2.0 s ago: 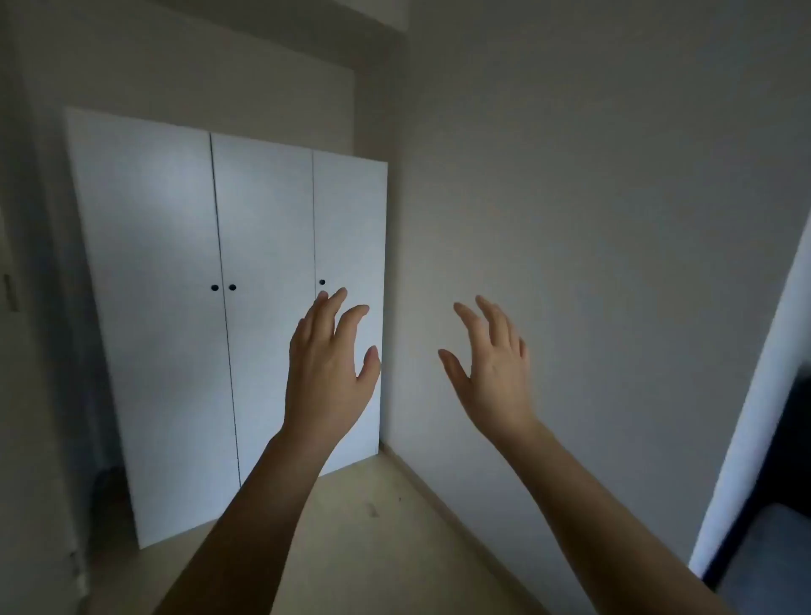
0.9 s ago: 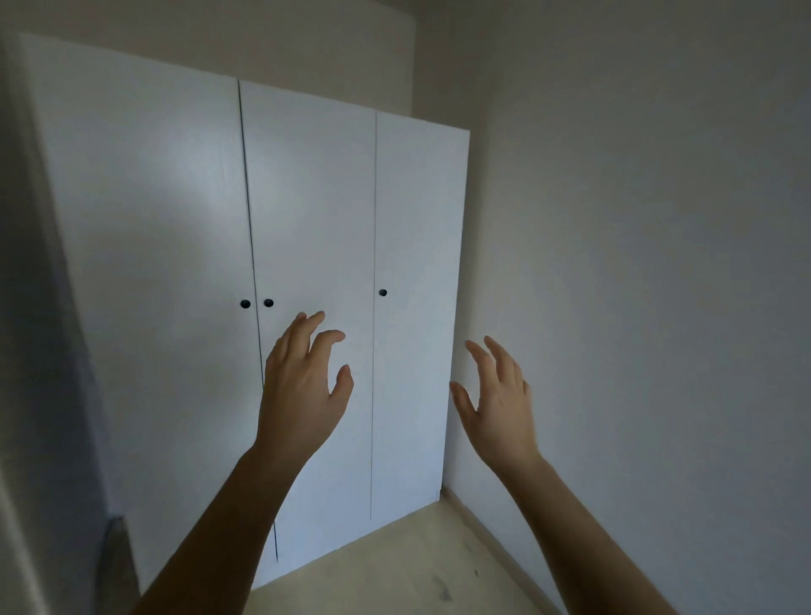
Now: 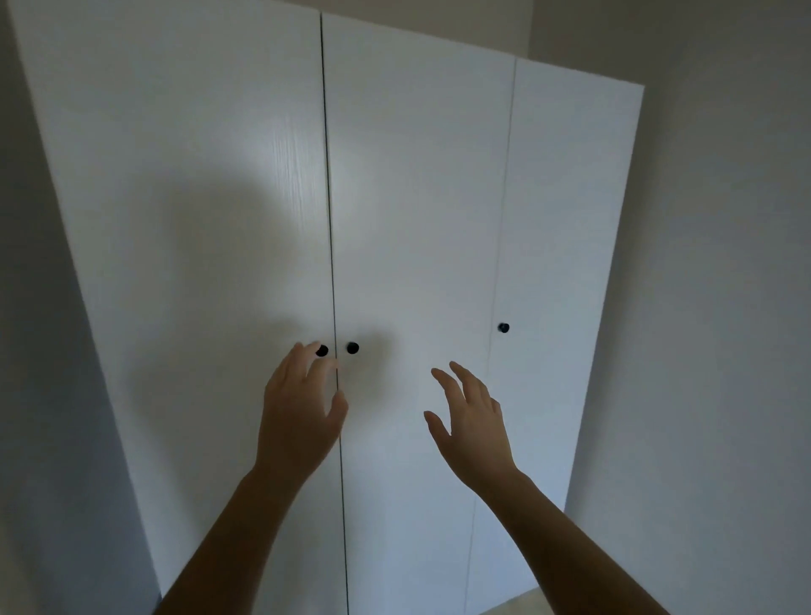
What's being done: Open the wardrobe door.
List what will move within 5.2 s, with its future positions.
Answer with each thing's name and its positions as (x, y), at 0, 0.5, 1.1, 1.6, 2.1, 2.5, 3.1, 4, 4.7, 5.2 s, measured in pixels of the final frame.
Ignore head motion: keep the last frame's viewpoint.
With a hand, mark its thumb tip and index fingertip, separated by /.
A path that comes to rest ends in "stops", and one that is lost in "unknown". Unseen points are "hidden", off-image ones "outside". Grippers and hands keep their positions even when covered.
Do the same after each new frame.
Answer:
white wardrobe door with black knob: (213, 374) (213, 374) (188, 374) (203, 384) (214, 390) (193, 403) (63, 455) outside (147, 349) (147, 349)
left hand: (333, 395)/(329, 368) (315, 374)/(311, 338) (326, 358)/(325, 342) (322, 370)/(326, 366) (335, 325)/(278, 284) (274, 365)/(209, 300) outside outside (247, 414)/(241, 382) (324, 365)/(318, 346)
right hand: (430, 410)/(437, 368) (356, 375)/(358, 342) (347, 376)/(341, 344) (339, 394)/(330, 377) (325, 422)/(327, 420) (262, 490)/(264, 485) outside/(16, 553) (62, 572)/(114, 489) (344, 388)/(343, 363) (347, 311)/(328, 306)

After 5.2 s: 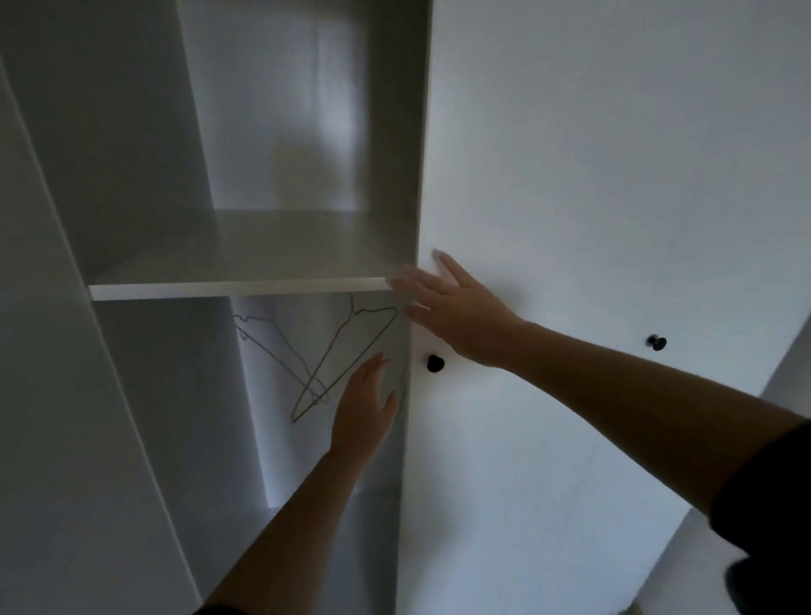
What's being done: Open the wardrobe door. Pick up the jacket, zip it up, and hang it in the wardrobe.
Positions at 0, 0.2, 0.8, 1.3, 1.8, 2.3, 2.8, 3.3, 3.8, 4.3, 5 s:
white wardrobe door with black knob: (532, 368) (552, 367) (588, 396) (665, 469) outside outside outside hidden hidden hidden hidden
left hand: (395, 389)/(386, 357) (416, 385)/(412, 374) (445, 435)/(428, 444) (678, 602)/(634, 609) outside outside outside unknown
right hand: (437, 318)/(408, 306) (435, 274)/(425, 276) (459, 295)/(448, 305) (772, 469)/(742, 449) outside outside outside unknown

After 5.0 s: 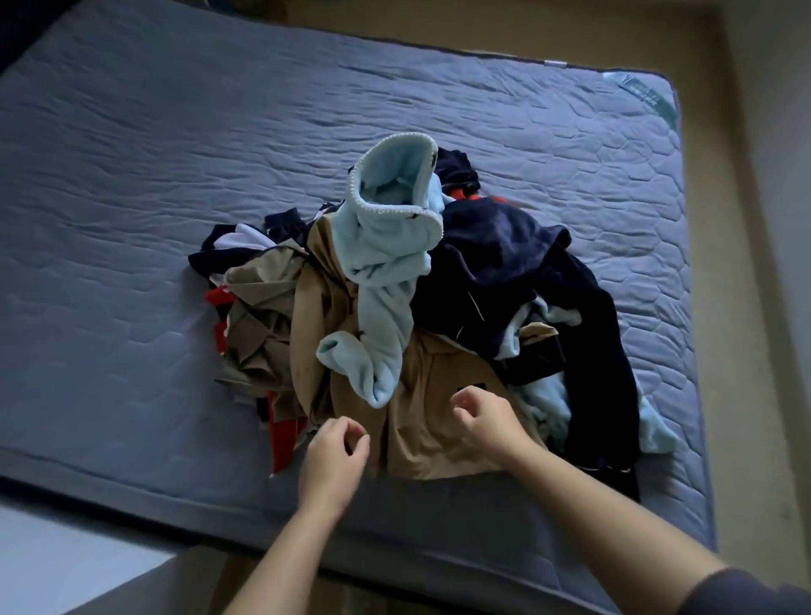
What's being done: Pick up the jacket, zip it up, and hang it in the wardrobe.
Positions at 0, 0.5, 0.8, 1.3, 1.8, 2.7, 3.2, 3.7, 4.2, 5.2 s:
tan and black jacket: (399, 393) (399, 393) (399, 393) (399, 393) (399, 393) (313, 341) (345, 404) (331, 396) (323, 419) hidden
light blue fleece garment: (384, 247) (392, 248) (441, 226) (505, 204) (485, 196) stops
left hand: (366, 433)/(366, 436) (324, 370)/(321, 363) (320, 363)/(317, 359) (408, 331)/(404, 317) (367, 379)/(338, 350) (232, 232)/(293, 204) (280, 400)/(290, 400) (271, 313)/(223, 281) (241, 342)/(253, 340) unknown
right hand: (455, 408)/(449, 403) (370, 334)/(378, 308) (489, 270)/(482, 248) (567, 269)/(579, 229) (471, 368)/(460, 325) (407, 280)/(399, 292) (442, 399)/(444, 400) (352, 314)/(364, 252) (391, 384)/(374, 382) unknown

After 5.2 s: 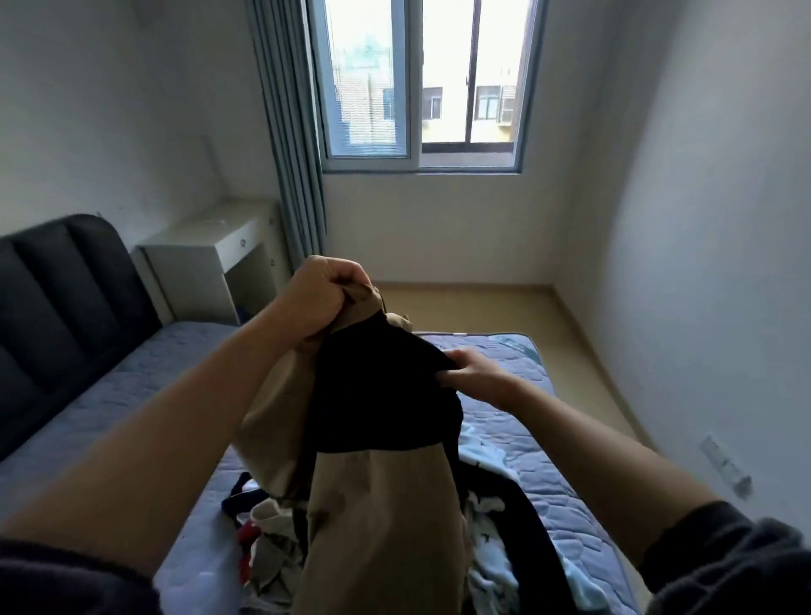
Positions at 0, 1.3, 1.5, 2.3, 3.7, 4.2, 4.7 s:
tan and black jacket: (374, 469) (489, 434) (482, 428) (457, 360) (464, 419) (500, 503) (494, 553)
left hand: (331, 302)/(371, 295) (480, 222)/(482, 232) (489, 210)/(493, 220) (455, 92)/(432, 144) (407, 204)/(398, 214) (366, 272)/(391, 283) (408, 318)/(423, 314)
right hand: (436, 383)/(428, 383) (588, 312)/(580, 293) (540, 274)/(535, 264) (547, 232)/(529, 229) (648, 332)/(635, 338) (690, 316)/(699, 317) (604, 333)/(586, 331)

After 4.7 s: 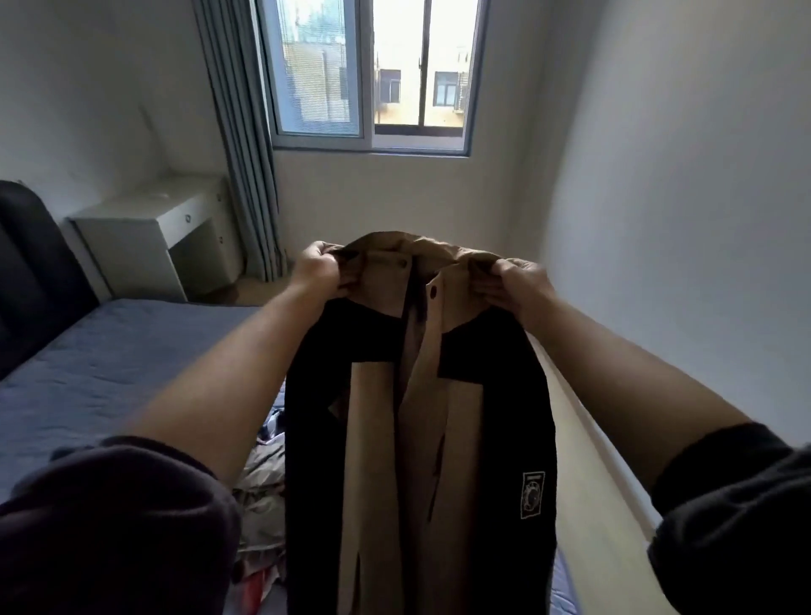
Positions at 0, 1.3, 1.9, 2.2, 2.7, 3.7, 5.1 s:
tan and black jacket: (418, 463) (392, 469) (391, 474) (395, 471) (395, 467) (389, 472) (397, 477)
left hand: (335, 256)/(346, 250) (380, 606)/outside (359, 582)/(369, 581) (382, 575)/(384, 571) (352, 573)/(360, 565) (359, 564)/(359, 562) (414, 575)/(412, 573)
right hand: (491, 267)/(479, 266) (419, 585)/(427, 588) (407, 567)/(407, 570) (430, 574)/(423, 571) (416, 582)/(430, 595) (415, 580)/(411, 577) (427, 578)/(428, 574)

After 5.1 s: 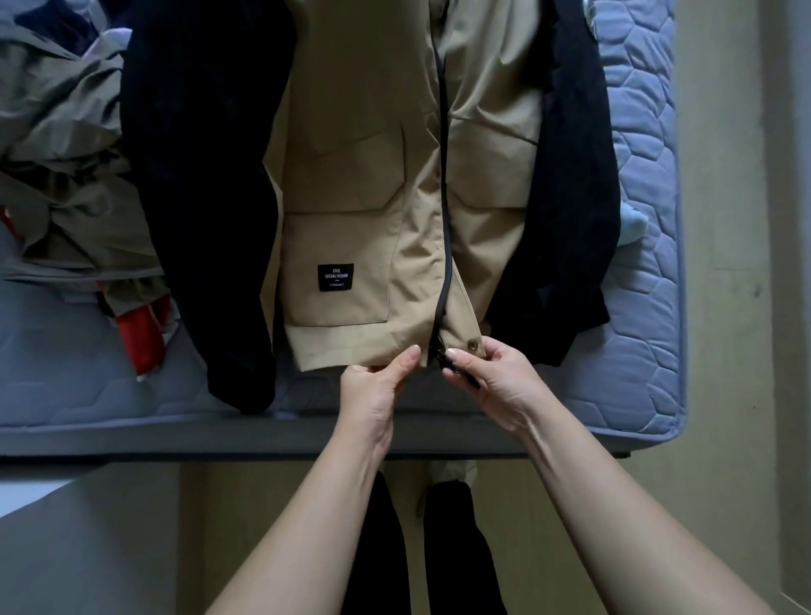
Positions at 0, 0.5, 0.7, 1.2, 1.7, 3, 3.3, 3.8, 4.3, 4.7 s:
left hand: (418, 349)/(415, 347) (424, 336)/(425, 340) (423, 335)/(423, 338) (416, 331)/(417, 333) (423, 337)/(422, 340) (418, 344)/(419, 370) (415, 354)/(420, 380) (412, 354)/(400, 391) (400, 357)/(359, 393) (374, 384)/(356, 421)
right hand: (445, 353)/(449, 348) (449, 340)/(459, 341) (451, 334)/(459, 336) (446, 334)/(451, 333) (449, 335)/(453, 334) (438, 343)/(434, 348) (436, 346)/(439, 346) (440, 357)/(437, 304) (437, 330)/(435, 337) (460, 233)/(459, 248)

